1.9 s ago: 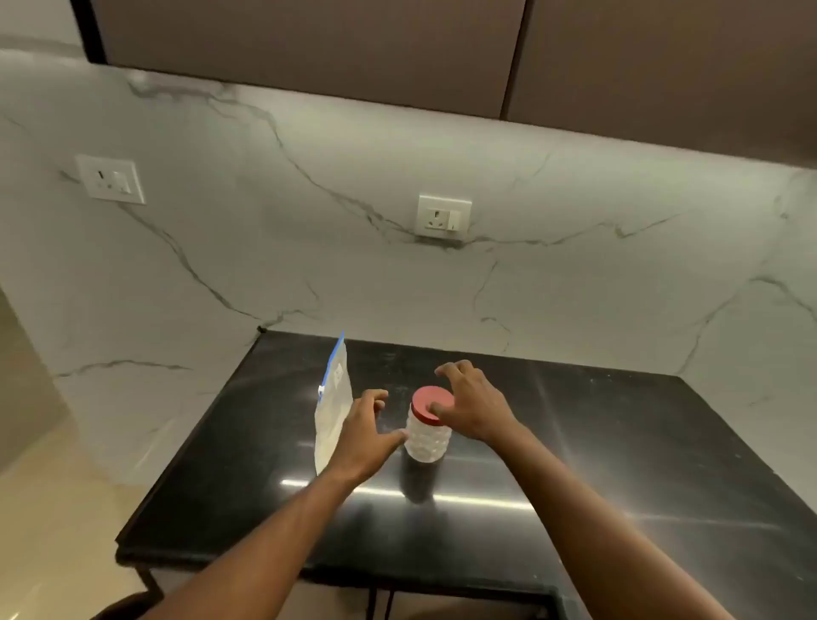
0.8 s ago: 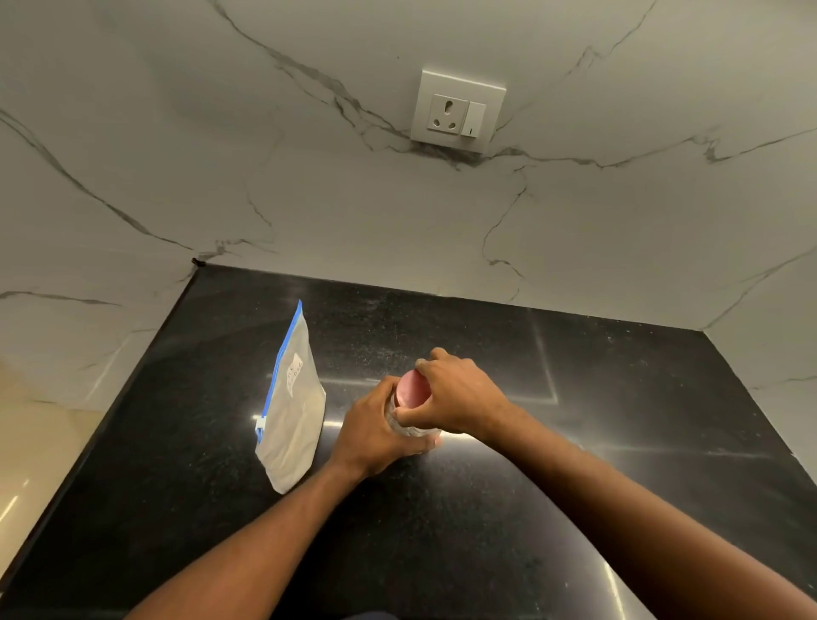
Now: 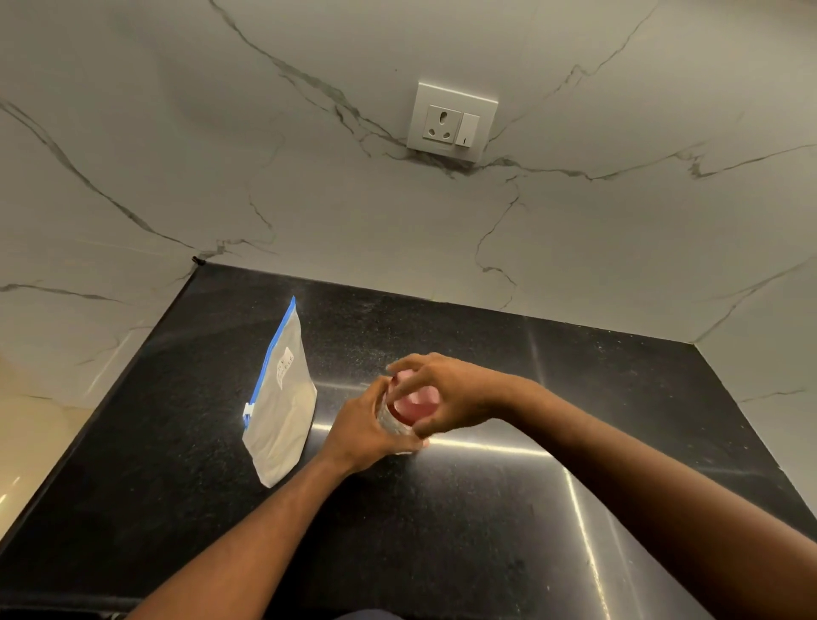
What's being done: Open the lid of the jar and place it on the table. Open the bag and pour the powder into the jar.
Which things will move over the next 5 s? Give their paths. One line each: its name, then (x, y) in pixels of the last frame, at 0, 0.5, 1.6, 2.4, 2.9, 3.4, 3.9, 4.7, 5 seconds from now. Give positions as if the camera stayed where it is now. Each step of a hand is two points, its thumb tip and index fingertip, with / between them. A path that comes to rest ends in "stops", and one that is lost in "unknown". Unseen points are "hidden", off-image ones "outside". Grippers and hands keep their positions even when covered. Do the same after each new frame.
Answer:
red jar lid: (415, 396) (413, 405) (411, 399) (477, 432) stops
left hand: (431, 441)/(411, 383) (431, 442)/(411, 380) (430, 444)/(409, 377) (438, 439)/(404, 379) (406, 422)/(390, 387) (269, 424)/(227, 395) (241, 432)/(225, 413) (244, 366)/(232, 350) (271, 355)/(279, 353)
right hand: (408, 429)/(381, 388) (418, 431)/(386, 413) (415, 429)/(377, 381) (454, 450)/(479, 456) (439, 376)/(450, 377) (258, 410)/(221, 368) (250, 410)/(224, 403) (308, 312)/(302, 297) (286, 345)/(284, 357)

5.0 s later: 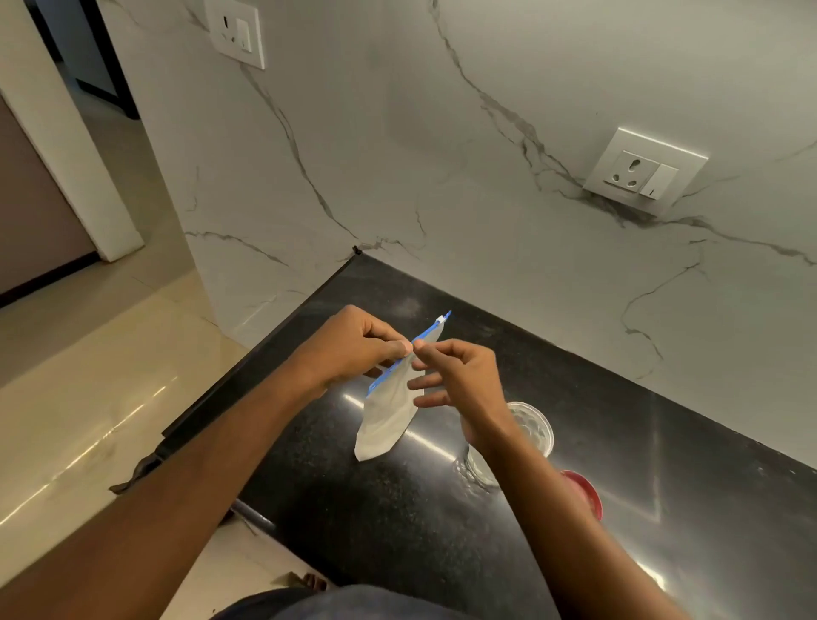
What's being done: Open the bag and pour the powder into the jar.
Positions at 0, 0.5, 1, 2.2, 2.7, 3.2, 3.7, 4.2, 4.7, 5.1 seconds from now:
translucent bag with blue zipper: (397, 392) (396, 396) (397, 391) (397, 396) (413, 369) (577, 304) (638, 394) (645, 424) (650, 445) (647, 448)
left hand: (405, 346)/(411, 347) (413, 354)/(422, 351) (405, 339)/(405, 340) (429, 323)/(428, 319) (454, 317)/(459, 318) (635, 202)/(609, 205) (761, 355)/(758, 347) (782, 386)/(778, 372) (656, 367)/(657, 352) (607, 377)/(612, 347)
right hand: (420, 342)/(415, 352) (420, 344)/(410, 353) (433, 354)/(432, 363) (444, 330)/(434, 317) (467, 344)/(464, 339) (663, 252)/(657, 247) (764, 410)/(748, 410) (715, 509)/(689, 500) outside/(788, 492) outside/(800, 484)

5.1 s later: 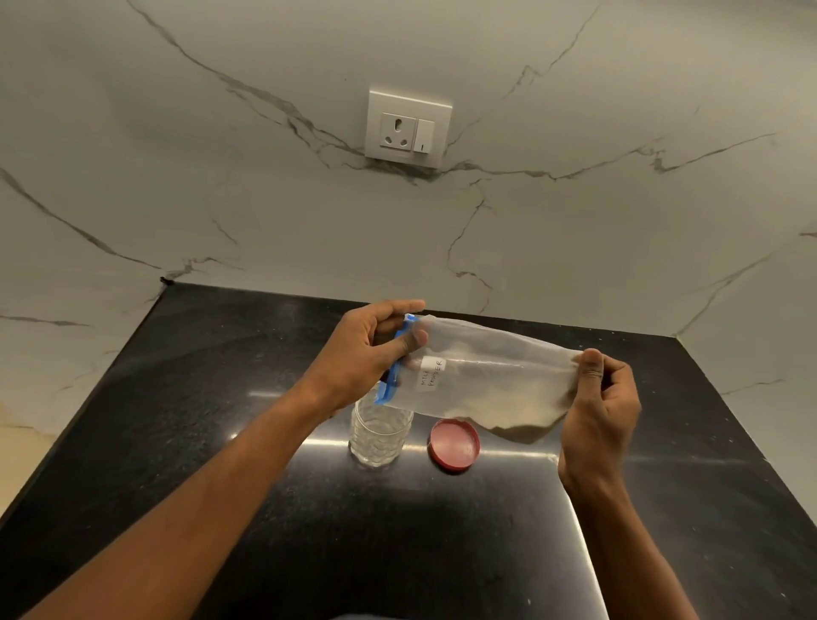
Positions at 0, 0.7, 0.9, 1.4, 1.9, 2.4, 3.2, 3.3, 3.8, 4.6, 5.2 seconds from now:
translucent bag with blue zipper: (483, 376) (472, 373) (470, 365) (466, 365) (458, 362) (452, 368) (461, 376) (461, 376) (453, 370) (450, 359) (446, 363)
left hand: (420, 334)/(422, 303) (395, 344)/(390, 308) (394, 346)/(385, 304) (384, 372)/(378, 308) (377, 367)/(370, 313) (406, 351)/(380, 292) (488, 345)/(499, 342) (488, 349)/(496, 339) (378, 389)/(372, 349) (372, 379)/(370, 338) (370, 385)/(373, 350)
right hand: (597, 353)/(580, 359) (566, 331)/(582, 335) (548, 329)/(581, 328) (544, 319)/(574, 320) (534, 315)/(562, 313) (524, 321)/(552, 321) (504, 389)/(509, 373) (506, 385)/(510, 372) (503, 379)/(505, 369) (497, 369)/(496, 369) (496, 361)/(491, 366)

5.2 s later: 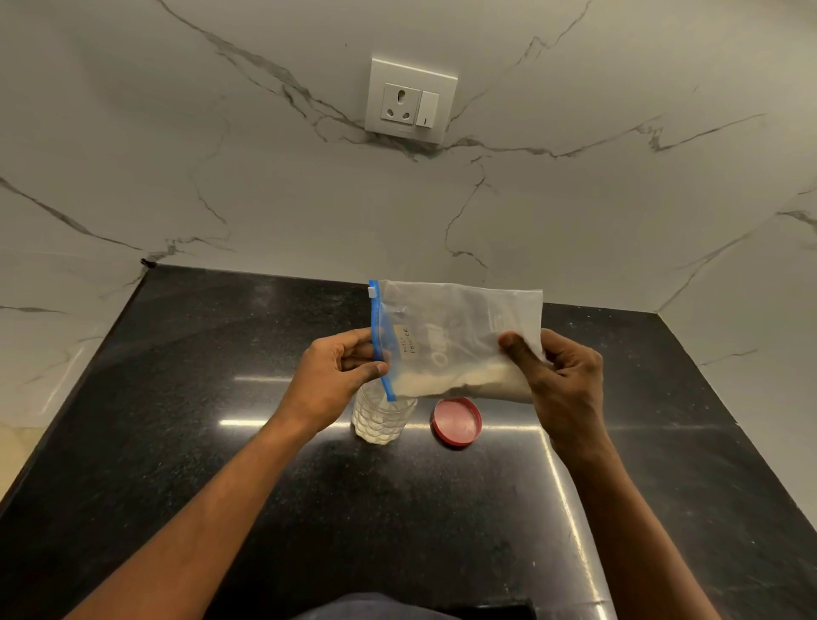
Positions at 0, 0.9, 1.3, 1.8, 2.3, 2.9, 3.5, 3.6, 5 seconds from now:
right hand: (512, 340)/(505, 345) (507, 334)/(504, 340) (508, 330)/(502, 336) (511, 331)/(505, 336) (511, 328)/(506, 329) (507, 323)/(505, 330) (509, 323)/(509, 333) (510, 320)/(510, 332) (509, 313)/(514, 327)

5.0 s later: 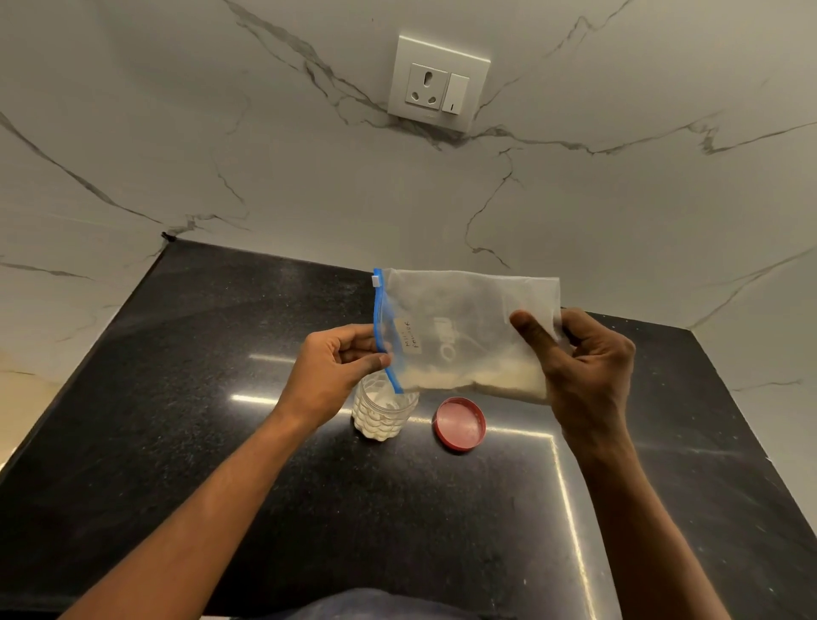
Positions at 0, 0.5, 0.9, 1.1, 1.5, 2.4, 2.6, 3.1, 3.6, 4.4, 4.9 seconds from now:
right hand: (519, 322)/(525, 337) (525, 313)/(531, 332) (524, 314)/(526, 322) (523, 313)/(529, 326) (521, 309)/(524, 320) (525, 303)/(528, 314) (527, 299)/(531, 314) (523, 300)/(530, 315) (519, 298)/(527, 317) (514, 303)/(522, 319) (511, 307)/(520, 323)

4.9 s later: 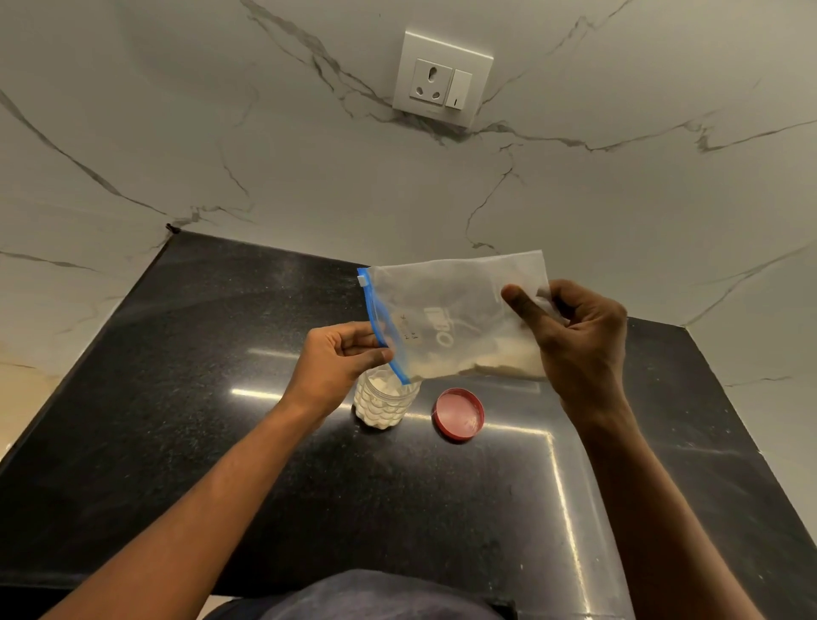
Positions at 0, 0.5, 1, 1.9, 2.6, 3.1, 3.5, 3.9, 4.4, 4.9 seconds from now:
translucent bag with blue zipper: (457, 317) (454, 316) (455, 315) (440, 324) (435, 332) (433, 317) (435, 315) (434, 312) (428, 316) (419, 314)
left hand: (389, 356)/(391, 328) (391, 357)/(390, 331) (390, 357)/(389, 330) (398, 346)/(399, 335) (390, 347)/(394, 334) (382, 359)/(383, 332) (383, 357)/(386, 334) (385, 358)/(384, 343) (377, 357)/(375, 341) (378, 372)/(377, 351)
right hand: (512, 293)/(520, 309) (510, 287)/(523, 307) (507, 288)/(515, 301) (498, 294)/(502, 305) (513, 331)/(509, 325) (516, 297)/(504, 290) (517, 301)/(504, 290) (473, 371)/(503, 287) (507, 340)/(515, 325) (505, 332)/(511, 319)

